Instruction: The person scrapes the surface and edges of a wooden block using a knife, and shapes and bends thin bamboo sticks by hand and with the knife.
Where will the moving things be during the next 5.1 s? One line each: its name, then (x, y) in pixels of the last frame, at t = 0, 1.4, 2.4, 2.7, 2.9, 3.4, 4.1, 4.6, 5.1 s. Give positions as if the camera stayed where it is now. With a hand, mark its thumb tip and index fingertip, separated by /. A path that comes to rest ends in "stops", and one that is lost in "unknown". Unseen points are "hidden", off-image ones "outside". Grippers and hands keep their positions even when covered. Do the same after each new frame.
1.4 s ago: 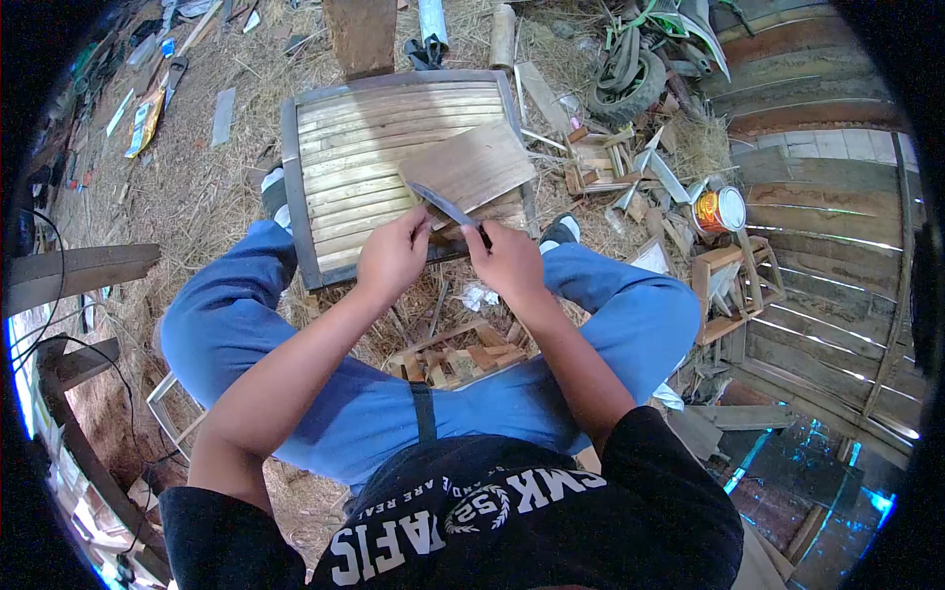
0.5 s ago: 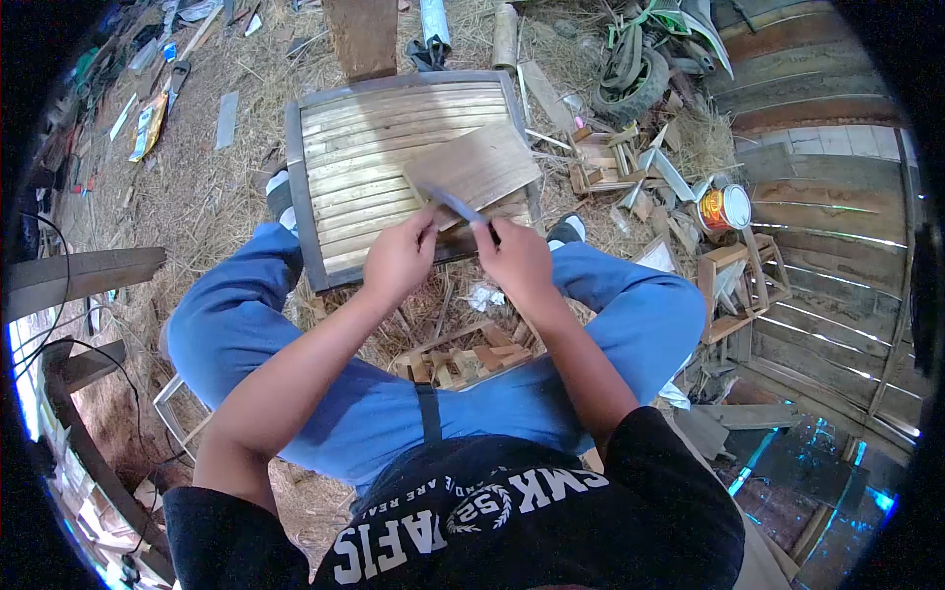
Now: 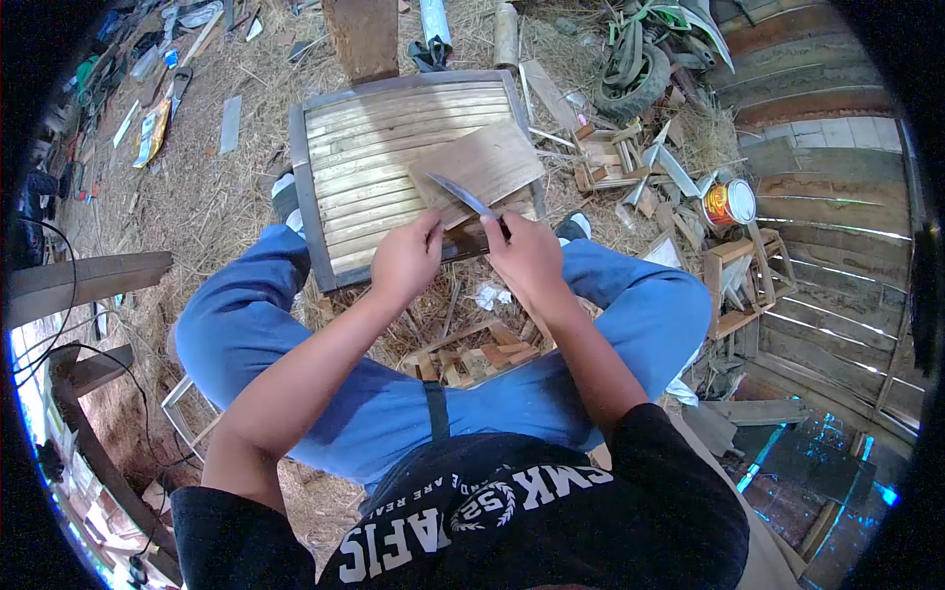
knife with black handle: (472, 202) (478, 201) (529, 167) (541, 148) (547, 152) (574, 161) (585, 147) (458, 213) (468, 205)
thin bamboo stick: (486, 192) (490, 189) (437, 138) (441, 130) (449, 129) (464, 142) (483, 189) (488, 179) (490, 178)
left hand: (440, 231)/(437, 223) (439, 232)/(436, 231) (417, 117)/(420, 112) (423, 105)/(417, 93) (434, 110)/(425, 95) (415, 114)/(421, 118) (437, 215)/(429, 215) (438, 218)/(426, 228) (441, 217)/(435, 231)
right hand: (488, 220)/(505, 234) (491, 219)/(508, 235) (505, 198)/(505, 212) (512, 190)/(513, 199) (519, 191)/(523, 201) (545, 181)/(547, 187) (570, 167)/(565, 178) (475, 232)/(490, 234) (485, 222)/(502, 231)

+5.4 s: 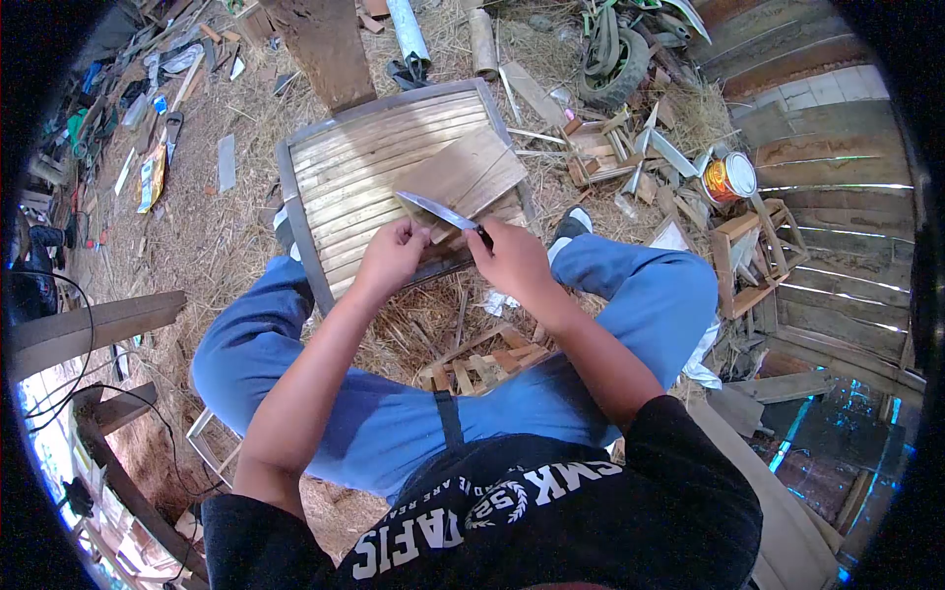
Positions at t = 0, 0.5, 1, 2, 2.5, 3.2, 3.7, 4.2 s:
knife with black handle: (450, 217) (595, 137) (696, 149) (747, 171) (745, 171) (679, 143) (534, 191) (444, 229)
thin bamboo stick: (472, 187) (521, 188) (607, 178) (660, 189) (657, 191) (607, 168) (491, 204) (471, 192)
left hand: (428, 232)/(423, 245) (475, 228)/(466, 232) (546, 218)/(532, 214) (566, 237)/(585, 219) (564, 236)/(581, 220) (537, 226)/(541, 217) (455, 228)/(450, 237) (431, 236)/(432, 247)
right hand: (469, 233)/(490, 240) (560, 163)/(558, 172) (651, 159)/(645, 155) (702, 178)/(693, 165) (700, 179)/(691, 163) (626, 160)/(621, 160) (536, 179)/(518, 195) (457, 245)/(480, 253)

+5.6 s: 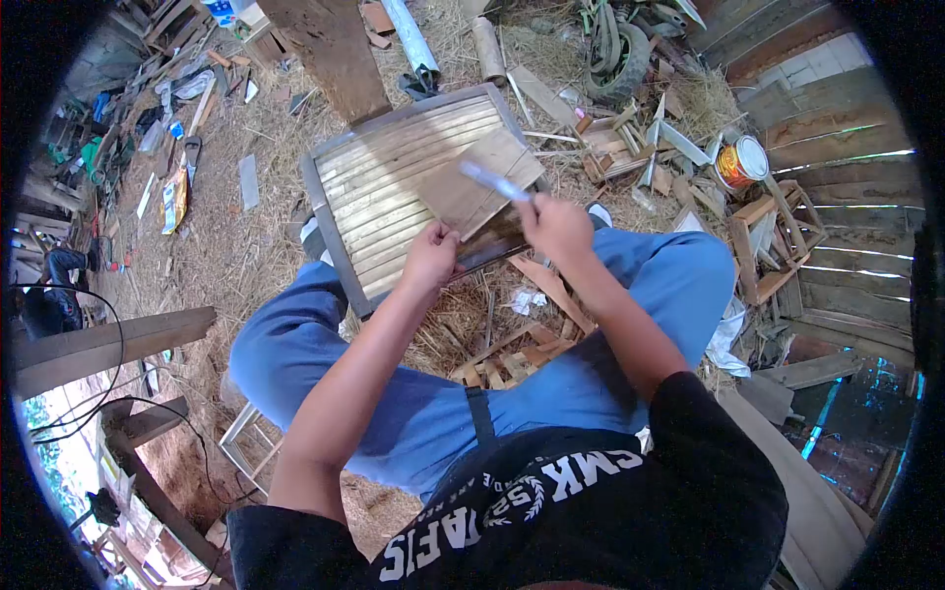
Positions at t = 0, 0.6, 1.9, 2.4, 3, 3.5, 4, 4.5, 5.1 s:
knife with black handle: (505, 187) (489, 207) (491, 207) (481, 215) (515, 179) (488, 212) (551, 168) (476, 217) (483, 208)
right hand: (519, 206)/(537, 220) (500, 225)/(520, 234) (510, 219)/(525, 230) (493, 234)/(512, 239) (527, 195)/(544, 207) (504, 226)/(522, 237) (562, 186)/(574, 203) (494, 228)/(516, 236) (499, 223)/(519, 232)

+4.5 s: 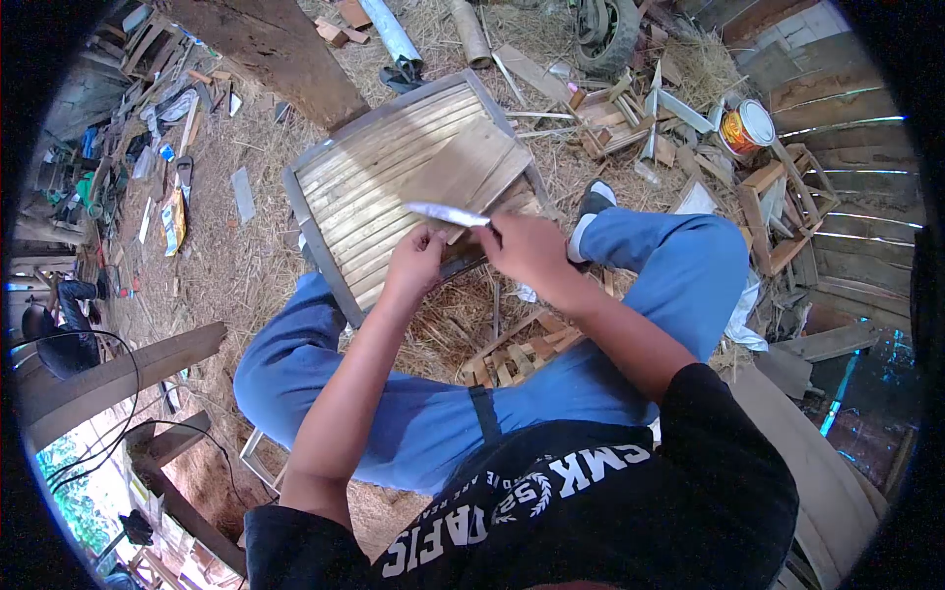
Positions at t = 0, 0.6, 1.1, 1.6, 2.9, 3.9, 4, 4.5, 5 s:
knife with black handle: (462, 217) (469, 206) (483, 197) (492, 197) (513, 166) (501, 162) (500, 163) (500, 165) (513, 155)
thin bamboo stick: (478, 184) (477, 182) (483, 177) (484, 182) (472, 201) stops
right hand: (483, 227)/(507, 232) (487, 221)/(510, 228) (501, 210)/(523, 219) (509, 208)/(534, 219) (522, 186)/(540, 201) (513, 183)/(516, 198) (512, 185)/(517, 200) (514, 184)/(518, 205) (522, 175)/(526, 190)

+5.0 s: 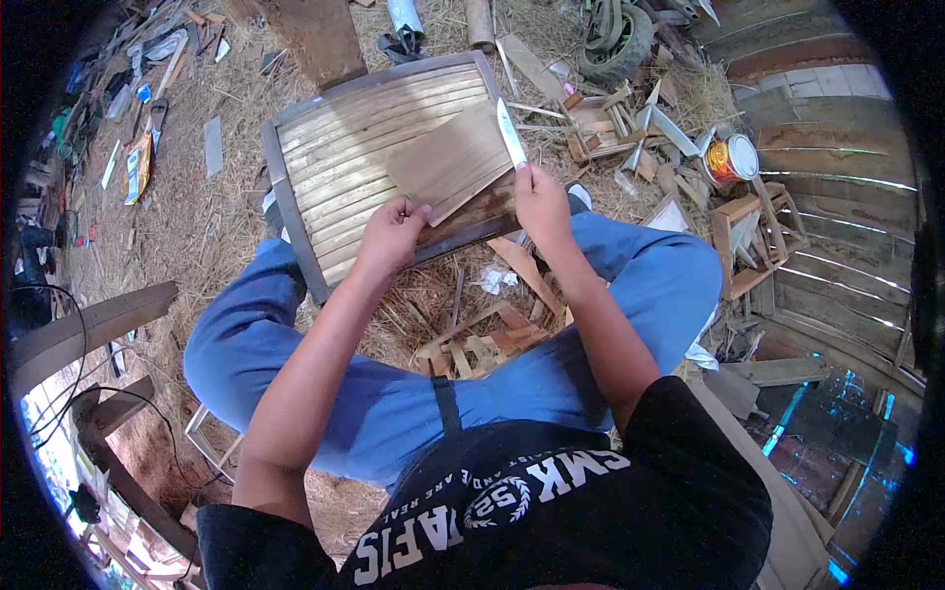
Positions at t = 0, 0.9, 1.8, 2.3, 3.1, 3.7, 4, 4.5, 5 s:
knife with black handle: (514, 145) (521, 151) (469, 177) (493, 160) (443, 186) (445, 189) (445, 183) (489, 157) (490, 163)
right hand: (520, 167)/(519, 182) (525, 172)/(523, 196) (478, 202)/(478, 214) (491, 188)/(493, 206) (465, 208)/(473, 220) (463, 207)/(472, 222) (471, 199)/(479, 219) (488, 188)/(490, 205) (503, 184)/(507, 201)

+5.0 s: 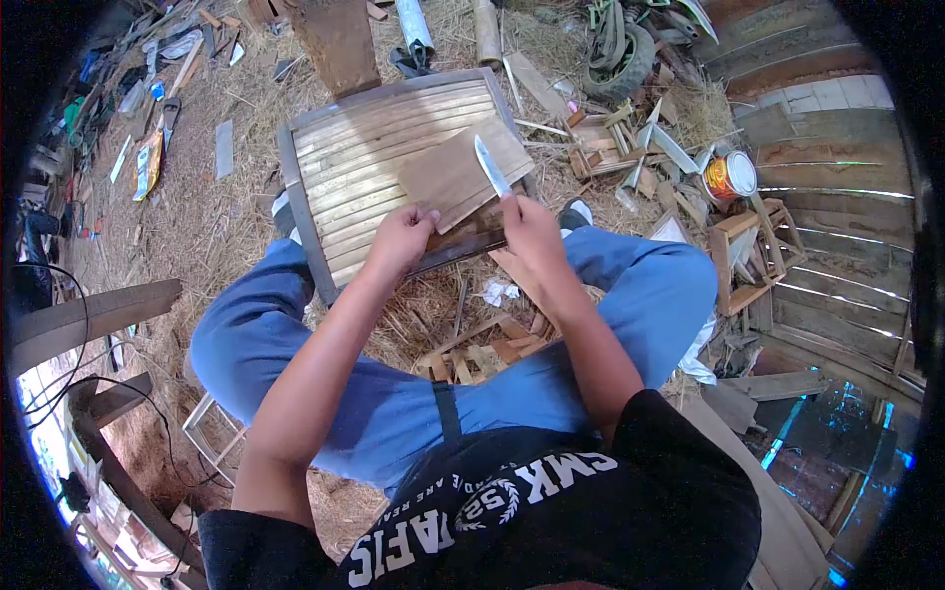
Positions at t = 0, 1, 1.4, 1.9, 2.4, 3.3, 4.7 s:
knife with black handle: (496, 176) (483, 178) (503, 163) (583, 147) (658, 156) (755, 199) (745, 194)
thin bamboo stick: (478, 195) (477, 184) (478, 193) (521, 185) (580, 188) (670, 198) (666, 196)
left hand: (437, 214)/(427, 237) (433, 209)/(425, 226) (434, 212)/(424, 221) (478, 217)/(470, 213) (527, 208)/(518, 205) (592, 209)/(581, 205) (585, 212)/(576, 204)
right hand: (509, 195)/(512, 213) (492, 197)/(494, 213) (502, 188)/(500, 209) (556, 169)/(551, 174) (619, 175)/(614, 173) (700, 202)/(700, 186) (694, 200)/(701, 182)

